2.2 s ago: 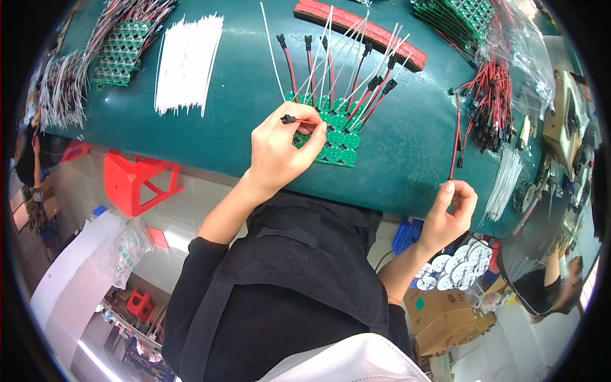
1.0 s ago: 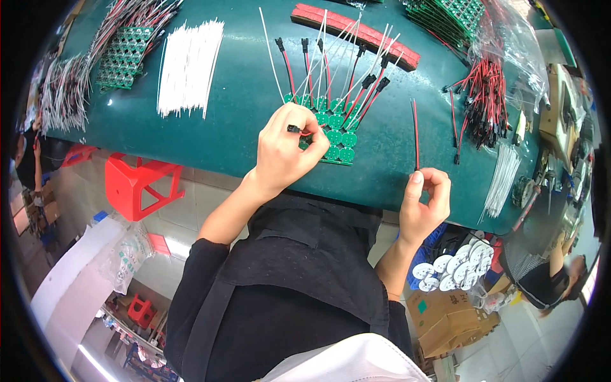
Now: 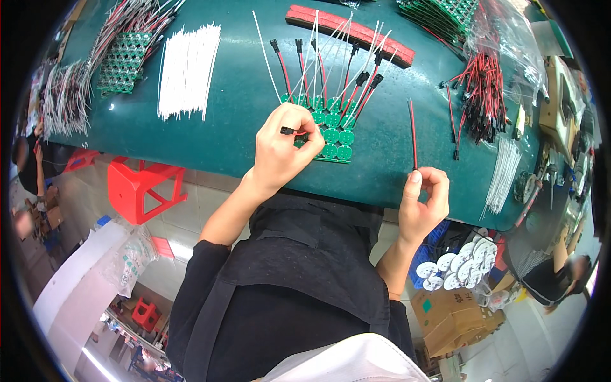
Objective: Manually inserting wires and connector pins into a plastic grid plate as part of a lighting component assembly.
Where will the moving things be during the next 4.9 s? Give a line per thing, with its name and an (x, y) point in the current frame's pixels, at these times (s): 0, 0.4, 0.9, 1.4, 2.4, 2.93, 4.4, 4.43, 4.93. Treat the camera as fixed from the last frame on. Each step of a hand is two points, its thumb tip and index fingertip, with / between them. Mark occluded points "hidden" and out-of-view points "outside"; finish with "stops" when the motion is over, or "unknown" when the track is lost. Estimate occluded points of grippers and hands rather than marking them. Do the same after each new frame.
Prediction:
red-black wire with black connector: (300, 128) (300, 124) (314, 94) stops
red-black wire with black connector: (414, 139) (416, 141) (372, 175) (282, 108) (289, 124) (304, 93) stops
red-black wire with black connector: (460, 129) (460, 129) (460, 129) (451, 123) (436, 145) (349, 183) (256, 124) stops
right hand: (411, 169)/(418, 174) (413, 171)/(419, 177) (389, 190)/(394, 203) (448, 152)/(456, 154) (431, 162)/(434, 168) (363, 200)/(370, 206) (400, 148)/(404, 146) stops

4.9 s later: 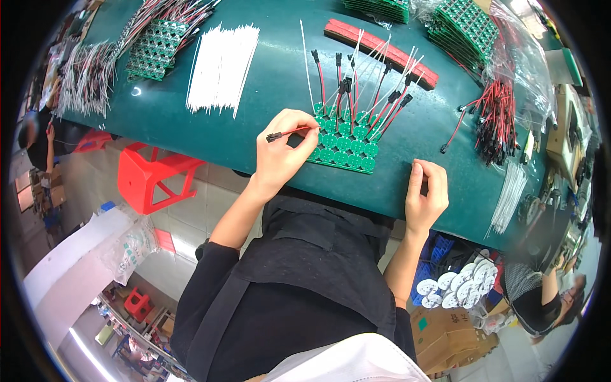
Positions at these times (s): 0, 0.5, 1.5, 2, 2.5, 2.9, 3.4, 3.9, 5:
red-black wire with black connector: (291, 132) (295, 133) (322, 93) stops
small bunch of white wires: hidden hidden hidden (217, 62) (214, 57) (274, 92) (279, 97) (282, 97) (293, 107)
small bunch of grey wires: hidden hidden (512, 195) (508, 203) (514, 221) (431, 168) (454, 187) (446, 165) (351, 129)
left hand: (313, 130)/(313, 124) (314, 130)/(314, 125) (289, 115)/(283, 109) (228, 75)/(221, 76) (223, 76)/(226, 78) (282, 114)/(282, 105) (297, 125)/(297, 117) (296, 126)/(297, 118) (309, 127)/(306, 118)
right hand: (418, 163)/(420, 163) (416, 163)/(418, 163) (508, 205)/(513, 202) (514, 206)/(516, 209) (515, 219)/(512, 209) (415, 164)/(419, 157) (432, 166)/(436, 162) (418, 158)/(419, 149) (326, 134)/(330, 128)

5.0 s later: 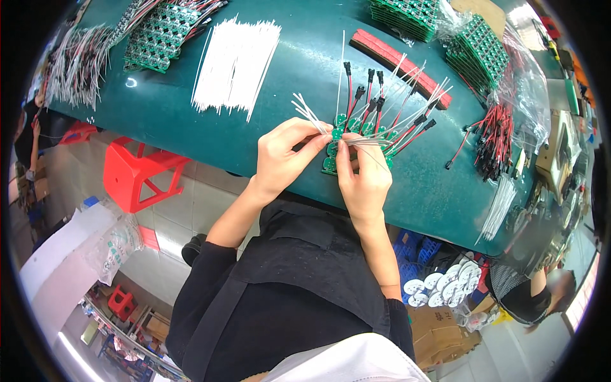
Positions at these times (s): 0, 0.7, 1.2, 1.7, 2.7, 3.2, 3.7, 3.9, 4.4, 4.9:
small bunch of white wires: (311, 115) (351, 118) (324, 134) (323, 130) (346, 140) (357, 144) (344, 142) (357, 151) (357, 144) (375, 142)
small bunch of grey wires: (368, 142) (388, 145) (374, 141) (408, 157) (385, 143) (416, 157) (413, 155) (410, 154) (419, 158) (409, 168)
left hand: (327, 137)/(324, 128) (331, 141)/(335, 126) (340, 144)/(337, 138) (337, 141)/(336, 135) (351, 147)/(351, 139) (353, 147)/(355, 137) (359, 151)/(355, 142) (364, 152)/(362, 146) (365, 150)/(361, 144) (369, 149)/(372, 129)
right hand: (342, 145)/(348, 140) (361, 145)/(369, 140) (356, 147)/(367, 137) (383, 154)/(386, 147) (370, 149)/(378, 144) (388, 153)/(394, 151) (384, 151)/(391, 152) (383, 151)/(390, 150) (389, 157)/(398, 155) (392, 165)/(400, 164)

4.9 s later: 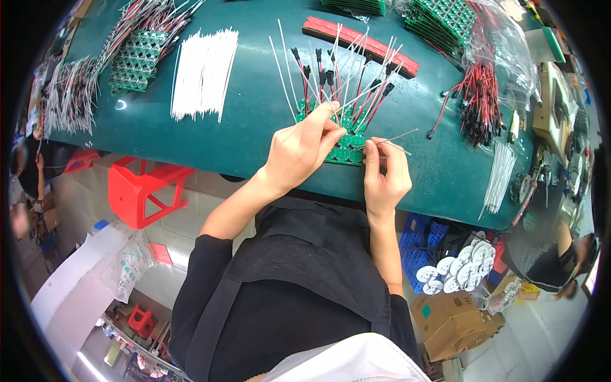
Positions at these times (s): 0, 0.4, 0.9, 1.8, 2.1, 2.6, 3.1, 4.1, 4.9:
red-black wire with black connector: (440, 116) (440, 116) (440, 116) (440, 116) (428, 118) (360, 195) (314, 136) (328, 136) (329, 141)
small bunch of white wires: (329, 117) (325, 141) (327, 141) (339, 121) (310, 132) (320, 95) stops
small bunch of grey wires: (386, 143) (384, 141) (384, 137) (368, 102) stops
left hand: (340, 130)/(335, 108) (347, 146)/(342, 138) (344, 143)/(340, 137) (354, 149)/(342, 146) (346, 163)/(339, 163) (347, 171)/(354, 166) (336, 144)/(334, 134) (342, 141)/(343, 134) (342, 141)/(345, 135)
right hand: (368, 143)/(376, 141) (368, 142)/(376, 140) (367, 141)/(374, 139) (472, 164)/(474, 165) (420, 132)/(427, 145) (365, 198)/(369, 206) (459, 122)/(473, 125) (403, 160)/(415, 157) (411, 165)/(421, 161)

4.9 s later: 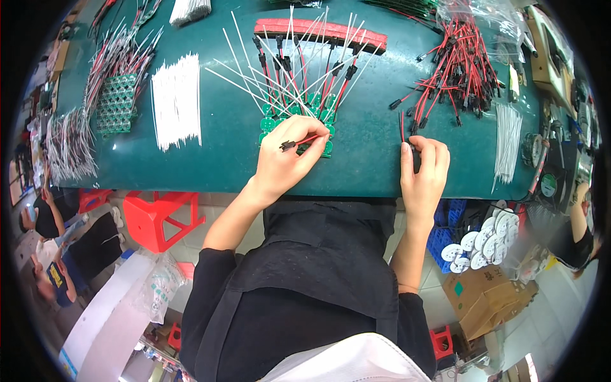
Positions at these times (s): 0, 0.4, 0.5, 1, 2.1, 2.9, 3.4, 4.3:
red-black wire with black connector: (304, 141) (305, 144) (305, 143) (325, 132) hidden (333, 104) stops
red-black wire with black connector: (403, 134) (404, 134) (402, 134) (417, 138) hidden (291, 143) (298, 126) (315, 101)
red-black wire with black connector: hidden hidden hidden hidden hidden (420, 113) (424, 110) (394, 141)
left hand: (322, 137)/(322, 130) (324, 139)/(321, 135) (325, 140)/(321, 135) (343, 136)/(339, 133) (369, 181)/(371, 174) (322, 161)/(320, 148) (313, 135)/(312, 127) (319, 131)/(310, 127)
right hand: (405, 146)/(415, 140) (408, 152)/(421, 145) (408, 153)/(422, 146) (422, 147)/(429, 144) (387, 185)/(390, 188) (335, 166)/(338, 156) (415, 135)/(426, 138) (396, 167)/(407, 146)

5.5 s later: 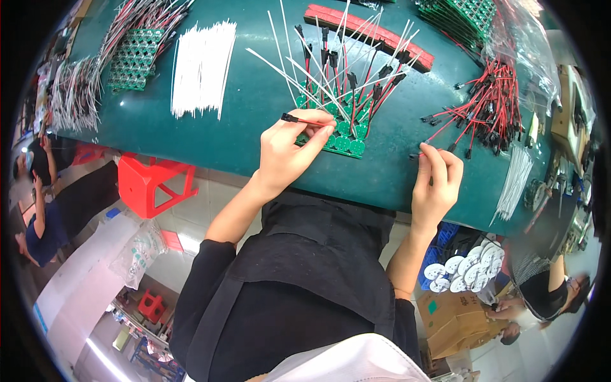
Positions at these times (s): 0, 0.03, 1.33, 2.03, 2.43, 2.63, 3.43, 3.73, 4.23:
red-black wire with black connector: (306, 121) (306, 121) (339, 101) stops
red-black wire with black connector: (436, 134) (436, 134) (377, 165) (288, 120) (285, 126) (289, 135) (323, 100) stops
red-black wire with black connector: (465, 130) (465, 130) (465, 130) (465, 130) (454, 131) (451, 143) (434, 164) (370, 165) (270, 116)
left hand: (327, 129)/(326, 120) (327, 129)/(327, 120) (351, 182)/(353, 164) (311, 125)/(308, 118) (311, 126)/(309, 120) (312, 126)/(306, 123) (320, 122)/(309, 113) (347, 187)/(351, 171) (296, 121)/(292, 114)
right hand: (420, 155)/(424, 148) (422, 156)/(425, 148) (365, 161)/(376, 161) (428, 158)/(427, 141) (445, 160)/(442, 143) (444, 157)/(443, 145) (437, 159)/(444, 150) (382, 159)/(381, 146) (411, 156)/(408, 149)

